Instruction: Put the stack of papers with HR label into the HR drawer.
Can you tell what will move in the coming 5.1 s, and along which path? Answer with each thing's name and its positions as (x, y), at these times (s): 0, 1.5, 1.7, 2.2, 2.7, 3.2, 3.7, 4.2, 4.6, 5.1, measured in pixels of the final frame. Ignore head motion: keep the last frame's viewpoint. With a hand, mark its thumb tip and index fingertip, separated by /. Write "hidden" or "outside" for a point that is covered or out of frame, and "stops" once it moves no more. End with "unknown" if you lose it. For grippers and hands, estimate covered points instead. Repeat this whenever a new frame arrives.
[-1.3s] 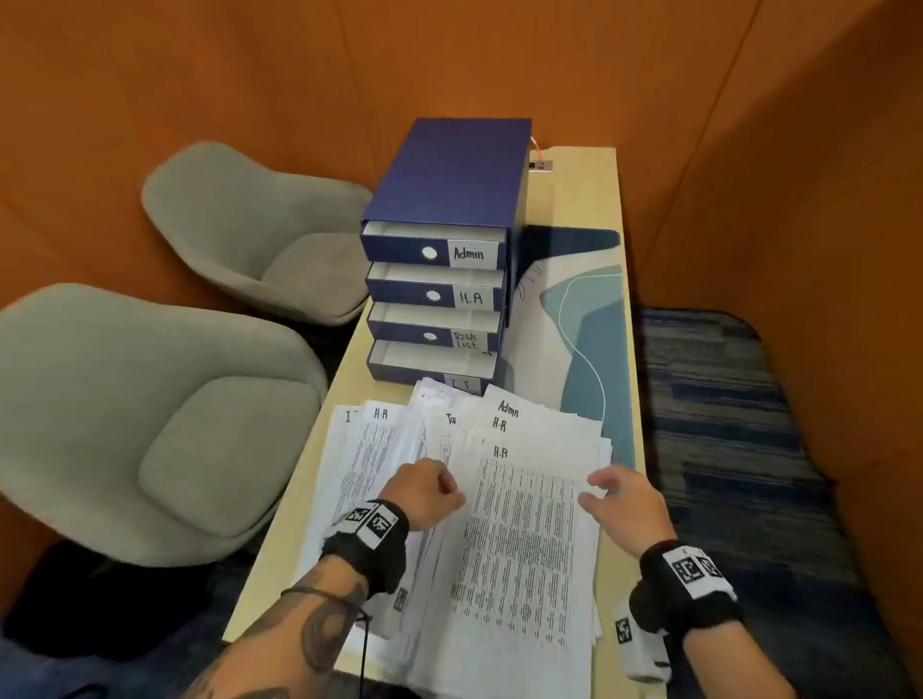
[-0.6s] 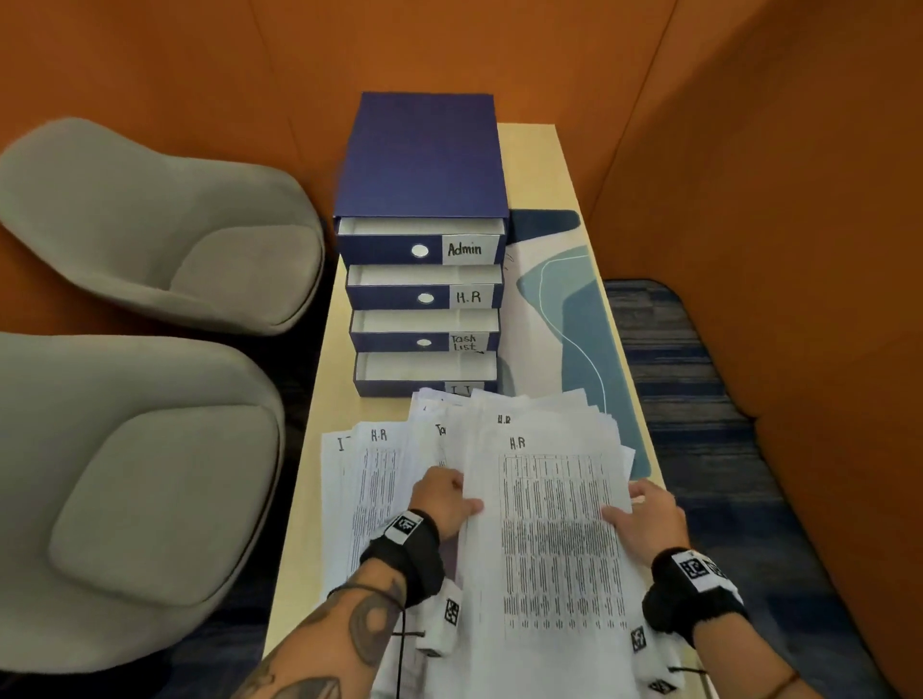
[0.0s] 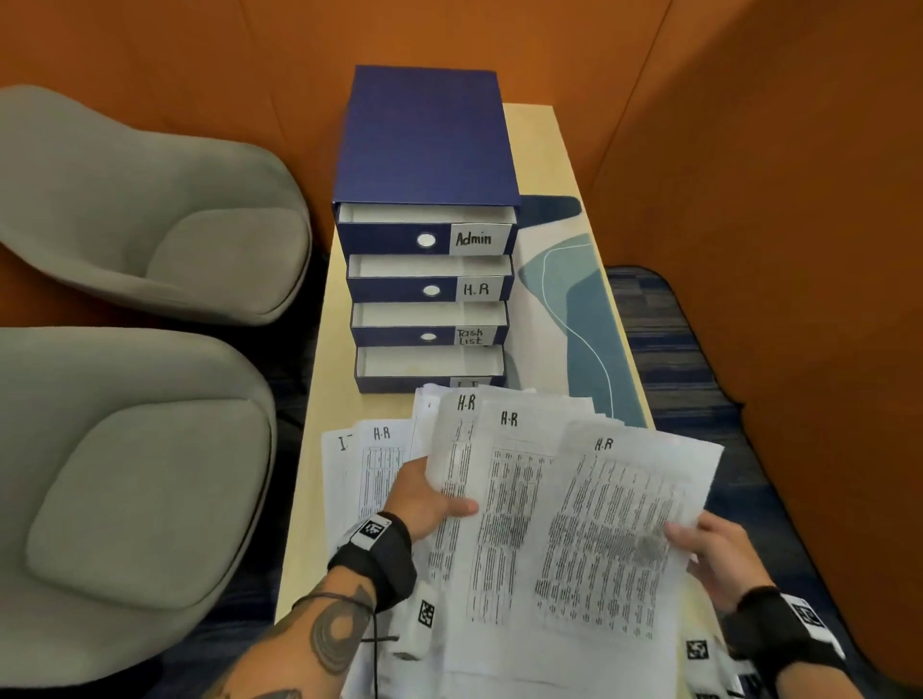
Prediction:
stack of papers labeled H.R: (584, 548) (623, 528) (598, 514) (590, 525) (580, 523) (579, 512) (595, 522) (631, 503) (631, 525) (624, 523)
left hand: (477, 510)/(463, 478) (516, 458)/(498, 439) (528, 464)/(515, 451) (497, 464)/(495, 463) (532, 499)/(519, 477) (532, 502)/(514, 481) (581, 530)/(568, 504) (510, 427)/(478, 435) (478, 473)/(466, 489) (524, 505)/(523, 518)
right hand: (669, 533)/(658, 518) (681, 493)/(668, 472) (649, 484)/(635, 461) (646, 496)/(632, 473) (619, 484)/(612, 466) (641, 486)/(637, 458) (633, 515)/(623, 480) (697, 468)/(689, 449) (692, 511)/(682, 491) (681, 509)/(660, 486)

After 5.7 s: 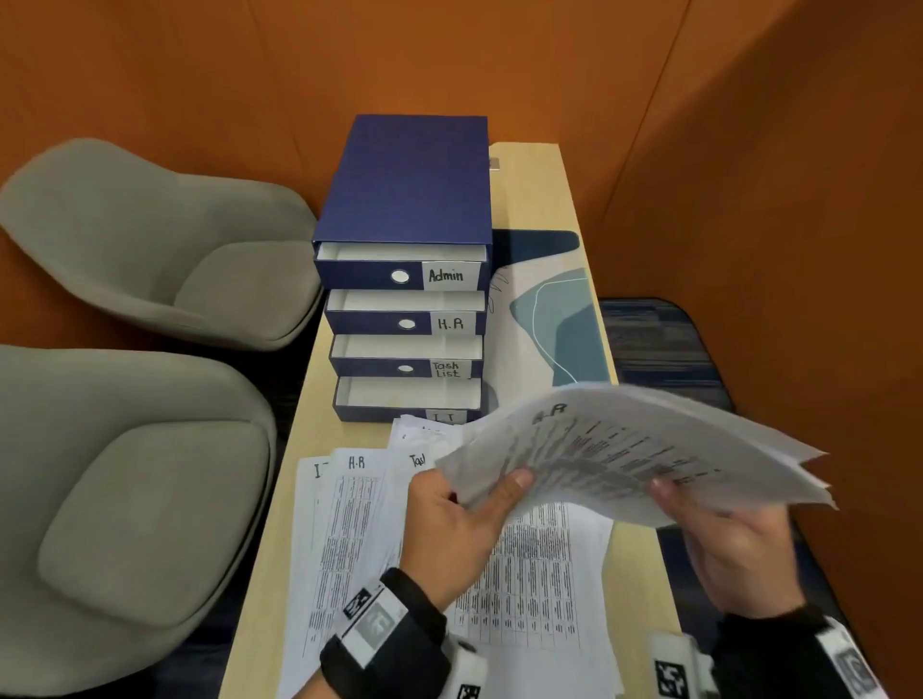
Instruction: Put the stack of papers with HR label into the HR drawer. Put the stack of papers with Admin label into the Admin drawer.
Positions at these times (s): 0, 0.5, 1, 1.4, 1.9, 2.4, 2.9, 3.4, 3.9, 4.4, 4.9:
stack of papers labeled H.R: (620, 461) (553, 456) (496, 423) (451, 412) (572, 475) (584, 489) (511, 456) (428, 381) (411, 351) (411, 304) (406, 300)
left hand: (523, 483)/(526, 465) (513, 482)/(501, 466) (450, 492)/(439, 483) (373, 435)/(376, 420) (476, 471)/(472, 453) (519, 502)/(510, 478) (473, 483)/(464, 491) (353, 413)/(373, 418) (321, 348)/(341, 356) (360, 322)/(340, 303) (369, 345)/(370, 334)
right hand: (656, 497)/(669, 444) (570, 498)/(586, 464) (546, 469)/(546, 437) (513, 469)/(505, 435) (571, 498)/(588, 460) (589, 519)/(608, 485) (562, 461)/(563, 434) (485, 417)/(473, 393) (460, 361)/(452, 359) (445, 318)/(458, 307) (453, 311)/(456, 300)

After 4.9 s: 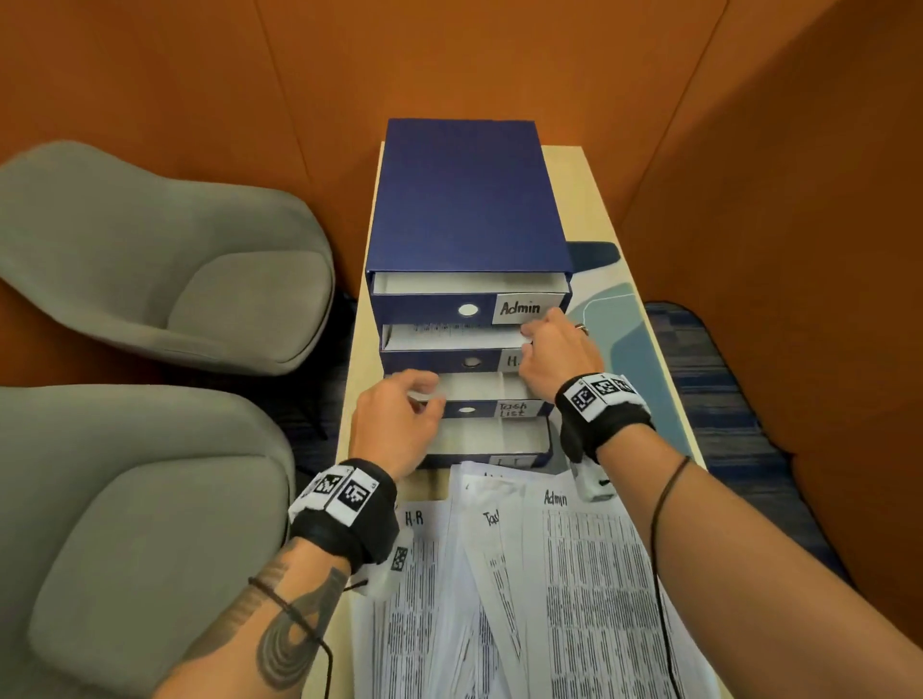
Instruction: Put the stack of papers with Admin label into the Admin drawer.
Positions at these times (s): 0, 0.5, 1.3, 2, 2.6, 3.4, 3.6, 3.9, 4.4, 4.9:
stack of papers labeled Admin: (598, 605) (598, 605) (676, 649) (697, 689) (731, 696) outside outside outside (728, 682) (770, 648)
left hand: (438, 393)/(438, 379) (487, 521)/(479, 529) (579, 612)/(553, 591) (592, 604)/(591, 600) (611, 604)/(587, 580) (579, 592)/(537, 549) (564, 592)/(533, 549) (558, 596)/(531, 557) (677, 629)/(658, 590) (652, 611)/(637, 584)
right hand: (527, 348)/(525, 333) (584, 409)/(587, 388) (715, 609)/(717, 605) (732, 627)/(722, 602) (771, 639)/(764, 622) (779, 647)/(782, 613) (792, 650)/(773, 620) (784, 650)/(758, 622) (758, 595)/(755, 559) (767, 612)/(775, 595)

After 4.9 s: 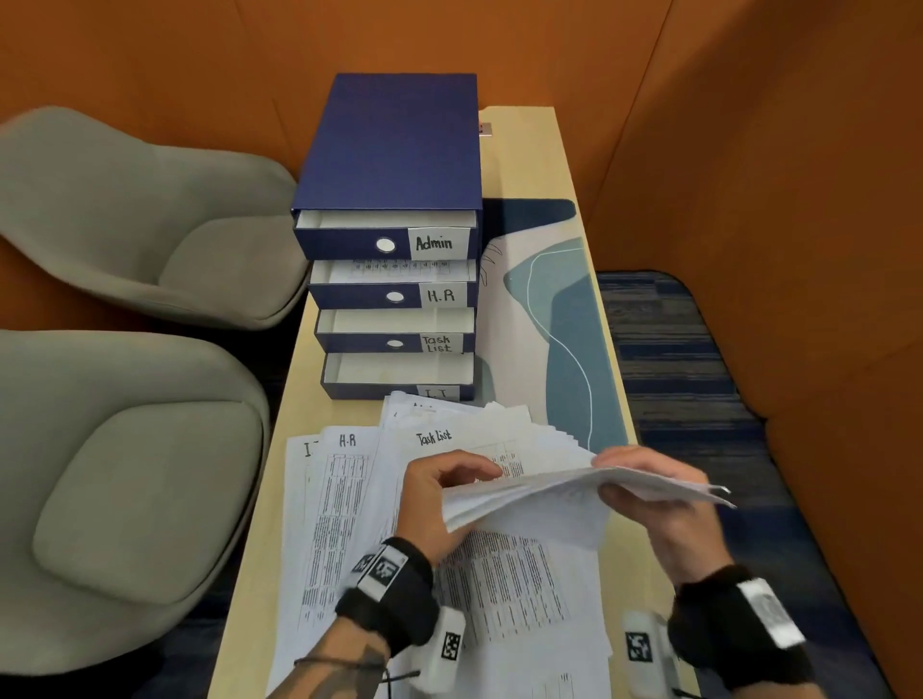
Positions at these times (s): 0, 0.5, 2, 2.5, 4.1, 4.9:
stack of papers labeled Admin: (562, 497) (558, 461) (415, 271) hidden (377, 90) (398, 202)
blue drawer labeled Admin: (387, 245) (387, 245) (363, 230) hidden (375, 253) (375, 253)
blue drawer labeled H.R: (394, 295) (394, 295) (394, 295) (394, 295) (395, 325) (386, 320)
left hand: (509, 494)/(498, 472) (500, 474)/(490, 454) (315, 265)/(306, 229) unknown
right hand: (596, 489)/(600, 472) (582, 481)/(606, 442) (469, 252)/(469, 233) unknown

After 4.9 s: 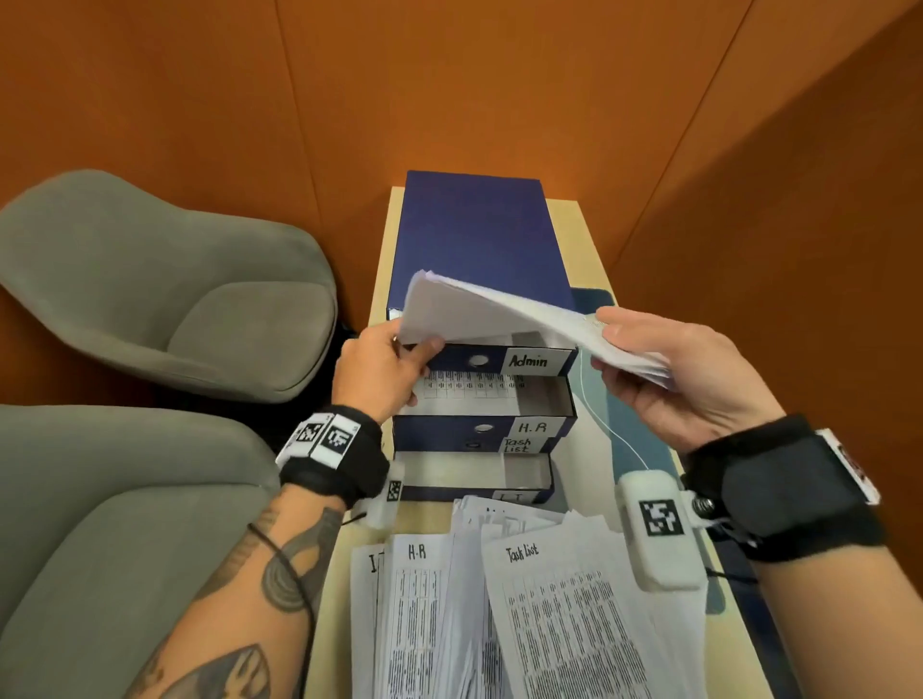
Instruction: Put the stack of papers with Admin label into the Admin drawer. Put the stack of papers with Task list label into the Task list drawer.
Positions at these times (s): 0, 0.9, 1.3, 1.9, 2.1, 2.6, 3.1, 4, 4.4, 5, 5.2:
stack of papers labeled Admin: (526, 320) (486, 329) (480, 325) stops
stack of papers labeled Task list: (574, 631) (574, 631) (574, 631) (574, 631) (574, 631) (574, 631) (574, 631) (574, 631) outside outside outside
blue drawer labeled H.R: (483, 428) (483, 428) (483, 428) (482, 424) (474, 416) (480, 406) stops
blue drawer labeled Task list: (476, 445) (476, 445) (476, 445) (476, 445) (476, 445) (474, 429) (477, 467) stops
blue drawer labeled I.T: (475, 493) (475, 493) (475, 493) (475, 493) (475, 493) (475, 493) (475, 493) (476, 531) stops
left hand: (443, 332)/(432, 348) (447, 327)/(438, 314) (463, 401)/(450, 393) (468, 487)/(451, 431) (440, 462)/(411, 438) (432, 454)/(426, 426) (431, 499)/(423, 478) (438, 529)/(439, 530) (520, 635)/(492, 657) (534, 689)/(529, 677) (536, 695)/outside
right hand: (603, 335)/(593, 318) (547, 345)/(542, 339) (544, 371)/(534, 355) (526, 428)/(518, 414) (525, 412)/(511, 410) (542, 460)/(540, 436) (513, 472)/(513, 453) (540, 465)/(528, 477) (651, 578)/(659, 569) outside outside/(719, 693)

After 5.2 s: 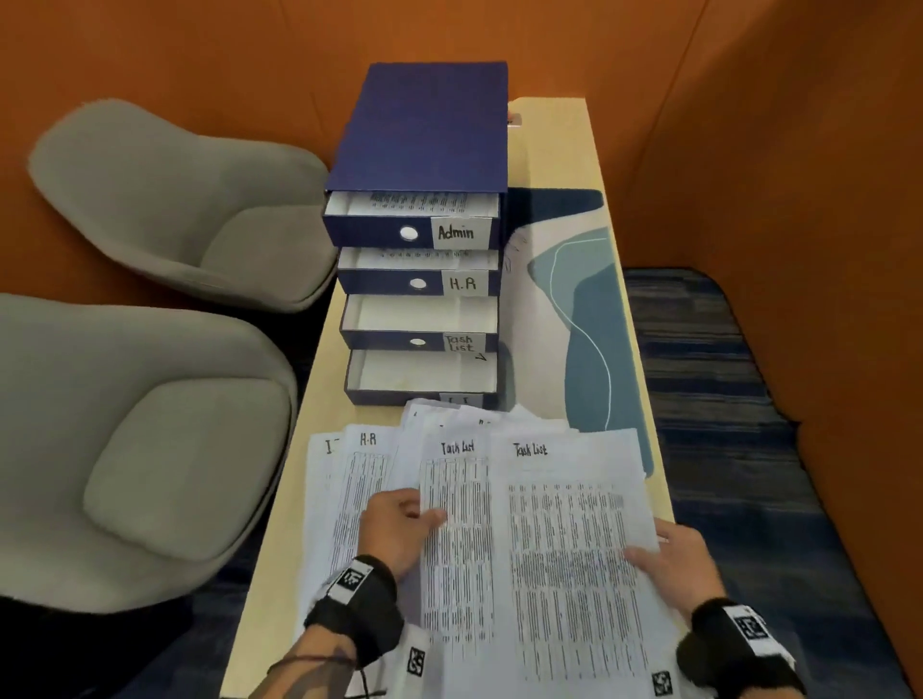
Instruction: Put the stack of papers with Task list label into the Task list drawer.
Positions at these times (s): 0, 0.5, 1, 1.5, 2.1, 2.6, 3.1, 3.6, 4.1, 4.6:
stack of papers labeled Task list: (555, 569) (586, 549) (564, 546) (576, 569) (583, 544) (605, 563) (609, 570) (564, 518) (412, 396) (374, 341)
left hand: (445, 516)/(430, 521) (465, 495)/(439, 458) (486, 511)/(451, 532) (523, 554)/(523, 563) (510, 510)/(524, 519) (482, 489)/(470, 487) (561, 551)/(540, 551) (516, 527)/(519, 517) (368, 427)/(387, 417) (353, 383)/(362, 371)
right hand: (625, 556)/(617, 532) (656, 540)/(642, 539) (672, 568)/(665, 567) (623, 566)/(646, 547) (630, 547)/(629, 532) (663, 585)/(667, 559) (655, 560)/(650, 542) (611, 512)/(634, 482) (497, 430)/(493, 402) (478, 386)/(489, 351)

